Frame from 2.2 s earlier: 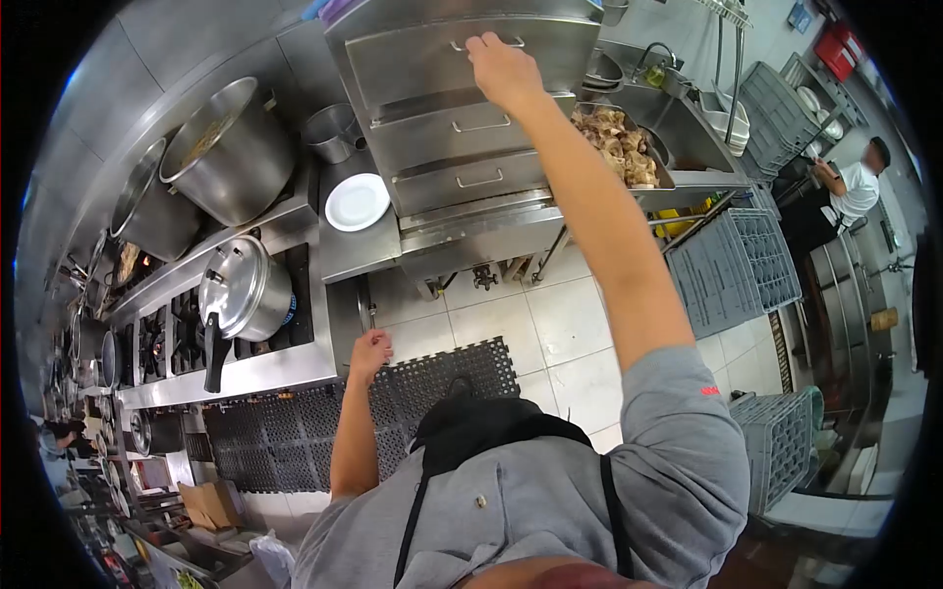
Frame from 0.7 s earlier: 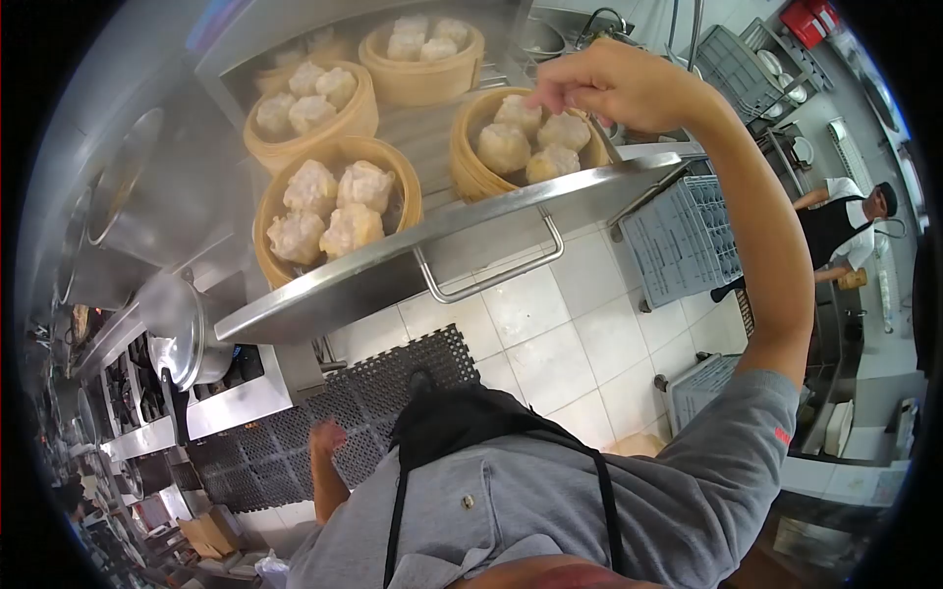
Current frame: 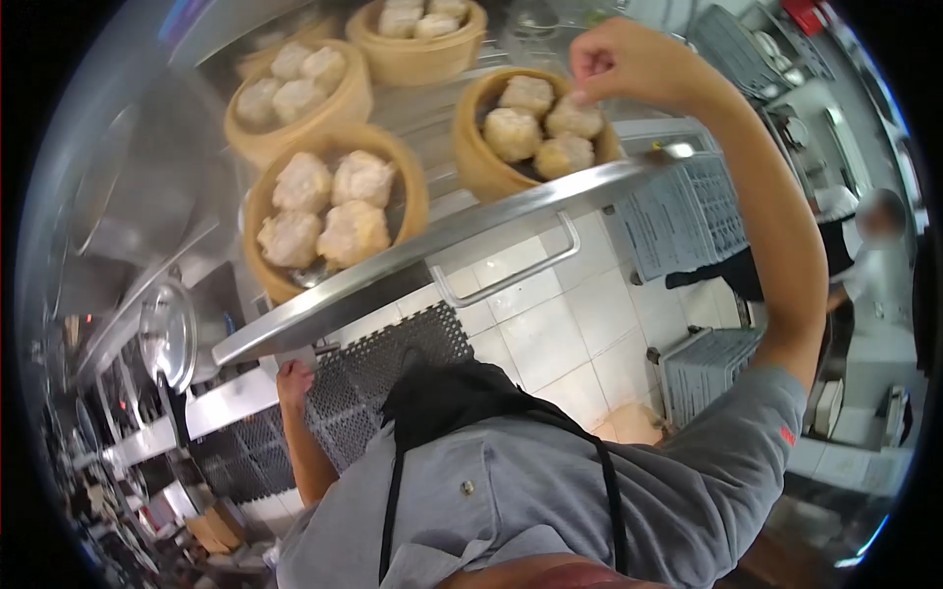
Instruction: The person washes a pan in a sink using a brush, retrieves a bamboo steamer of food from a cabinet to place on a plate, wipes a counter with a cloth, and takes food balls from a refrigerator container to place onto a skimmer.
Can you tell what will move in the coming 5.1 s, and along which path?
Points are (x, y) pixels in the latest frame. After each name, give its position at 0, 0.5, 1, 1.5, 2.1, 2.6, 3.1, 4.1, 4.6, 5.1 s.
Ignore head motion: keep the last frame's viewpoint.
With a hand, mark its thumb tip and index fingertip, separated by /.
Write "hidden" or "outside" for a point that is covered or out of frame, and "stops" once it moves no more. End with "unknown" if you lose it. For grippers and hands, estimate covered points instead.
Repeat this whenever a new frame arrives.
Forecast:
bamboo steamer of dumplings: (535, 133) (535, 133) (535, 133) (535, 133) (535, 133) (533, 36) (180, 491) (266, 408) (319, 485) (317, 584)
bamboo steamer of dumplings: (334, 209) (334, 209) (334, 209) (334, 209) (334, 209) (334, 209) (334, 209) (453, 43) (263, 530) (283, 588)
round white plate: (253, 220) (253, 220) (253, 220) (255, 216) (262, 211) (215, 245) (260, 524) (273, 428) (350, 549) outside
left hand: (298, 360)/(303, 361) (305, 364)/(309, 366) (276, 314)/(279, 313) (251, 234)/(245, 247) (264, 241)/(258, 239) (198, 268)/(186, 261) (196, 513)/(184, 481) (231, 438)/(229, 411) (276, 514)/(273, 499) outside/(280, 581)
right hand: (578, 97)/(602, 85) (524, 110)/(540, 97) (447, 151)/(374, 179) (616, 36)/(631, 34) (581, 78)/(573, 79) outside (148, 476)/(148, 439) outside/(554, 15) (223, 529)/(248, 512) (262, 588)/(272, 583)

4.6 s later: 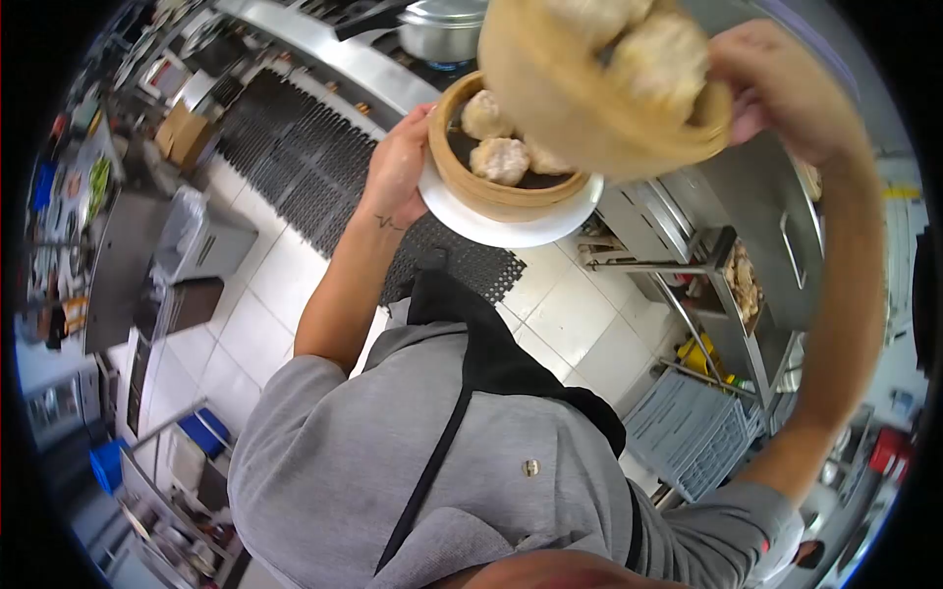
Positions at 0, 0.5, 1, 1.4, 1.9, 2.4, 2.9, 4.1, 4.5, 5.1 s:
bamboo steamer of dumplings: (508, 159) (256, 212) (185, 141) (111, 123) (72, 189) (68, 225) (68, 221) hidden hidden hidden
bamboo steamer of dumplings: (607, 74) (238, 157) (174, 120) (98, 119) (63, 197) (61, 228) (62, 226) hidden hidden hidden
round white plate: (511, 199) (65, 286) hidden hidden (63, 174) (69, 214) (67, 207) hidden hidden hidden
pink cloth: hidden hidden (75, 183) (75, 183) (75, 183) (84, 189) (103, 158) (102, 151) (87, 147) (74, 163)
left hand: (436, 108)/(457, 104) (220, 174)/(231, 163) (151, 146)/(156, 138) (82, 144)/(86, 137) (64, 207)/(64, 206) (66, 231)/(67, 233) (69, 231)/(71, 233) (58, 234)/(68, 231) (75, 248)/(89, 246) (78, 197)/(80, 207)
right hand: (708, 48)/(705, 78) (258, 111)/(271, 126) (195, 93)/(194, 98) (104, 99)/(102, 104) (71, 154)/(74, 157) (69, 181)/(69, 182) (77, 168)/(78, 169) (102, 148)/(97, 151) (86, 150)/(86, 149) (94, 131)/(96, 130)

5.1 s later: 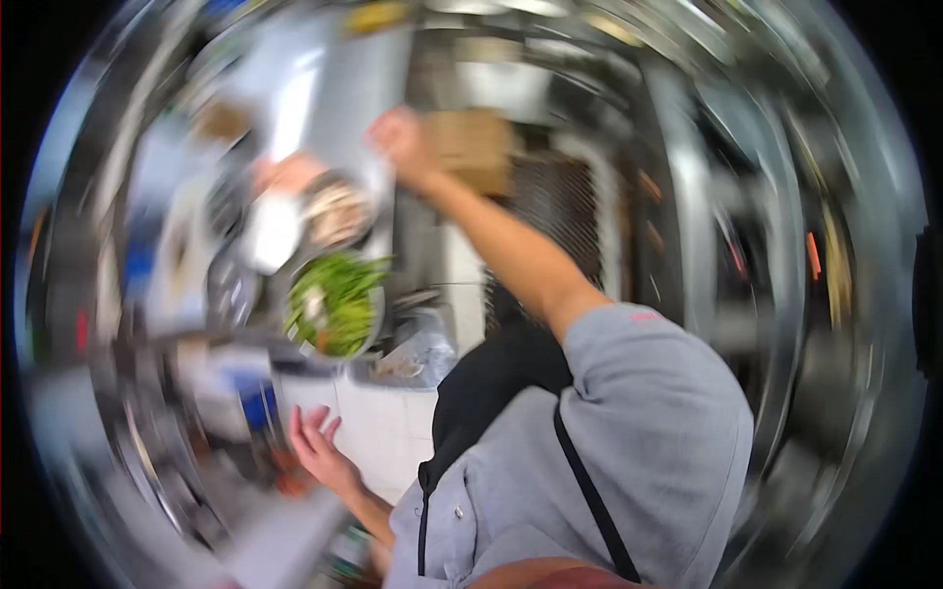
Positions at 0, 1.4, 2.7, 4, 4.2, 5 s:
stainless steel steamer drawer: (840, 390) (840, 390) (840, 390) (840, 390) outside outside
round white plate: hidden (711, 549) outside outside outside outside
left hand: (316, 425)/(306, 409) (705, 548)/(709, 541) outside outside outside outside
right hand: (373, 147)/(377, 142) outside outside outside outside outside

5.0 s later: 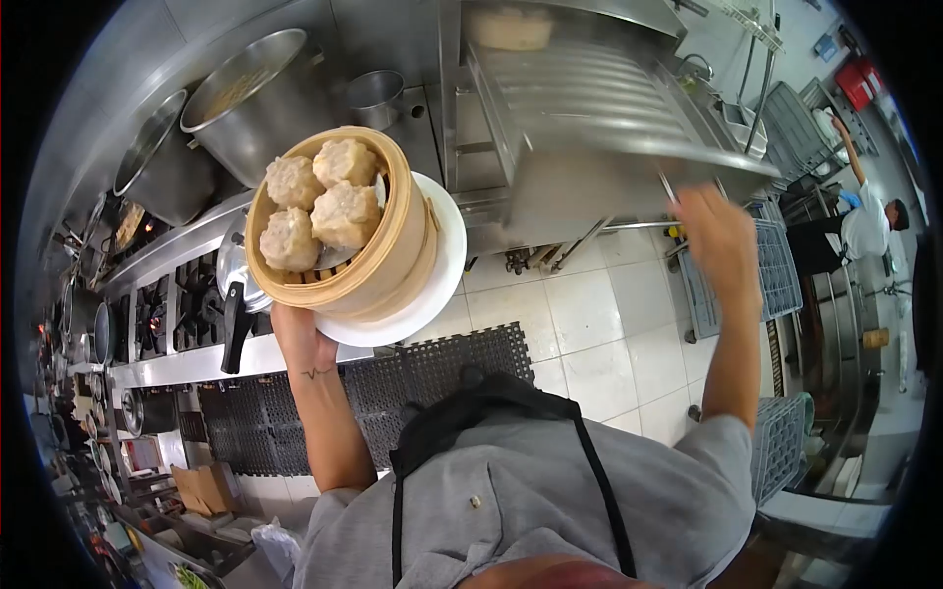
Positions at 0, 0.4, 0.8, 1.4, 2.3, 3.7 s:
bamboo steamer of dumplings: (386, 280) (374, 264) (361, 275) (362, 277) (345, 325) (341, 491)
bamboo steamer of dumplings: (332, 214) (315, 201) (308, 222) (327, 214) (387, 260) (354, 428)
bamboo steamer of dumplings: (511, 28) (511, 28) (537, 61) (594, 82) (338, 196) (273, 415)
round white plate: (398, 272) (385, 255) (371, 265) (372, 274) (355, 339) (342, 489)
left hand: (290, 265)/(299, 245) (291, 248)/(298, 230) (280, 267)/(289, 253) (280, 272)/(286, 254) (269, 293)/(283, 280) (272, 504)/(263, 486)
right hand: (670, 198)/(684, 198) (708, 175)/(710, 173) (597, 75)/(576, 58) (624, 67)/(626, 86) (278, 194)/(322, 212) (265, 397)/(235, 355)

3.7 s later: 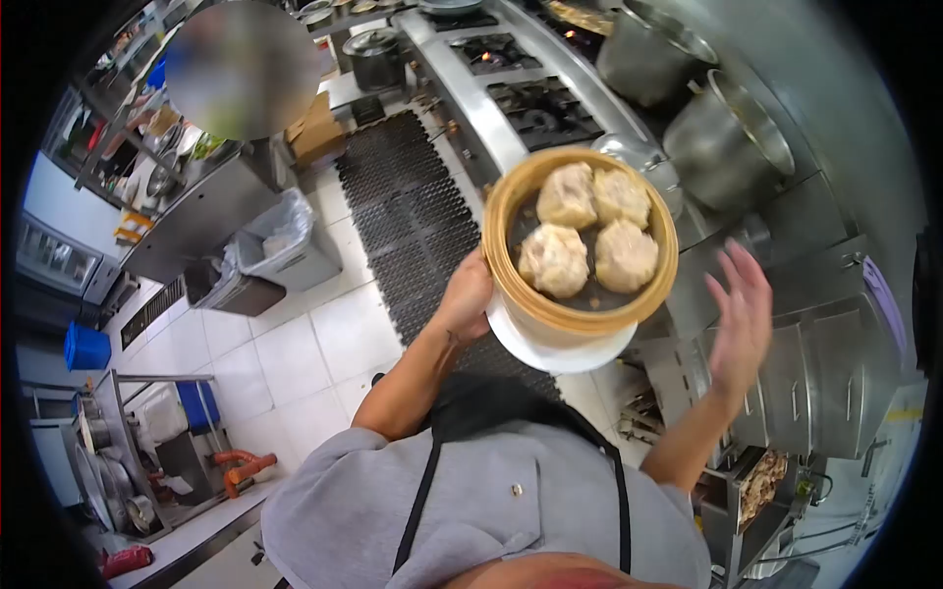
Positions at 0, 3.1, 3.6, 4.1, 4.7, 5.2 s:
bamboo steamer of dumplings: (557, 336) hidden hidden (103, 176) (118, 143) (109, 143)
bamboo steamer of dumplings: (567, 321) hidden hidden (99, 176) (113, 143) (105, 144)
bamboo steamer of dumplings: (581, 240) hidden hidden (95, 178) (107, 145) (103, 136)
round white plate: (560, 336) hidden hidden (104, 177) (120, 142) (108, 141)
round white plate: hidden (207, 159) (173, 172) (144, 186) (148, 119) (138, 115)
right hand: (751, 298)/(748, 258) (205, 162)/(207, 168) (186, 186)/(193, 186) (141, 187)/(146, 182) (144, 118)/(151, 113) (136, 114)/(141, 108)

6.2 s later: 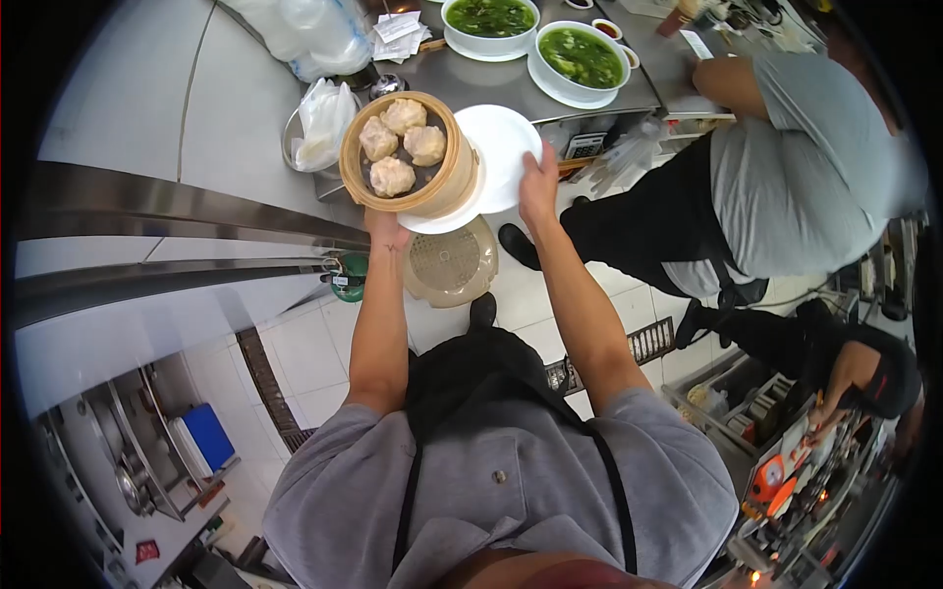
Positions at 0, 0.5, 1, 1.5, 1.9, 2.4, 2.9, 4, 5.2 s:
bamboo steamer of dumplings: outside outside outside outside outside outside outside (528, 524) (735, 142)
bamboo steamer of dumplings: outside outside outside outside outside outside outside (546, 536) (753, 125)
bamboo steamer of dumplings: (457, 188) (447, 164) (461, 125) (429, 115) hidden hidden hidden hidden hidden
bamboo steamer of dumplings: (441, 178) (437, 150) (456, 107) (427, 92) hidden hidden hidden hidden hidden
bamboo steamer of dumplings: (402, 150) (420, 110) (456, 68) (447, 62) (447, 62) (447, 62) (447, 62) (447, 62) hidden
round white plate: outside outside outside outside outside outside outside (526, 511) (727, 141)
round white plate: (445, 203) (448, 171) (459, 131) (425, 127) hidden hidden hidden hidden hidden
round white plate: (497, 158) (481, 136) (463, 139) hidden hidden hidden hidden hidden hidden
left hand: (388, 178)/(388, 164) (382, 156)/(386, 147) (407, 125)/(429, 133) (366, 324)/(391, 315) (332, 574)/(335, 561) outside outside (544, 549)/(562, 528) (744, 377)/(721, 353)
right hand: (526, 155)/(533, 137) (496, 116)/(492, 109) (527, 118)/(528, 121) (392, 174)/(390, 168) (339, 383)/(331, 377) outside outside (551, 546)/(559, 532) (771, 153)/(767, 145)

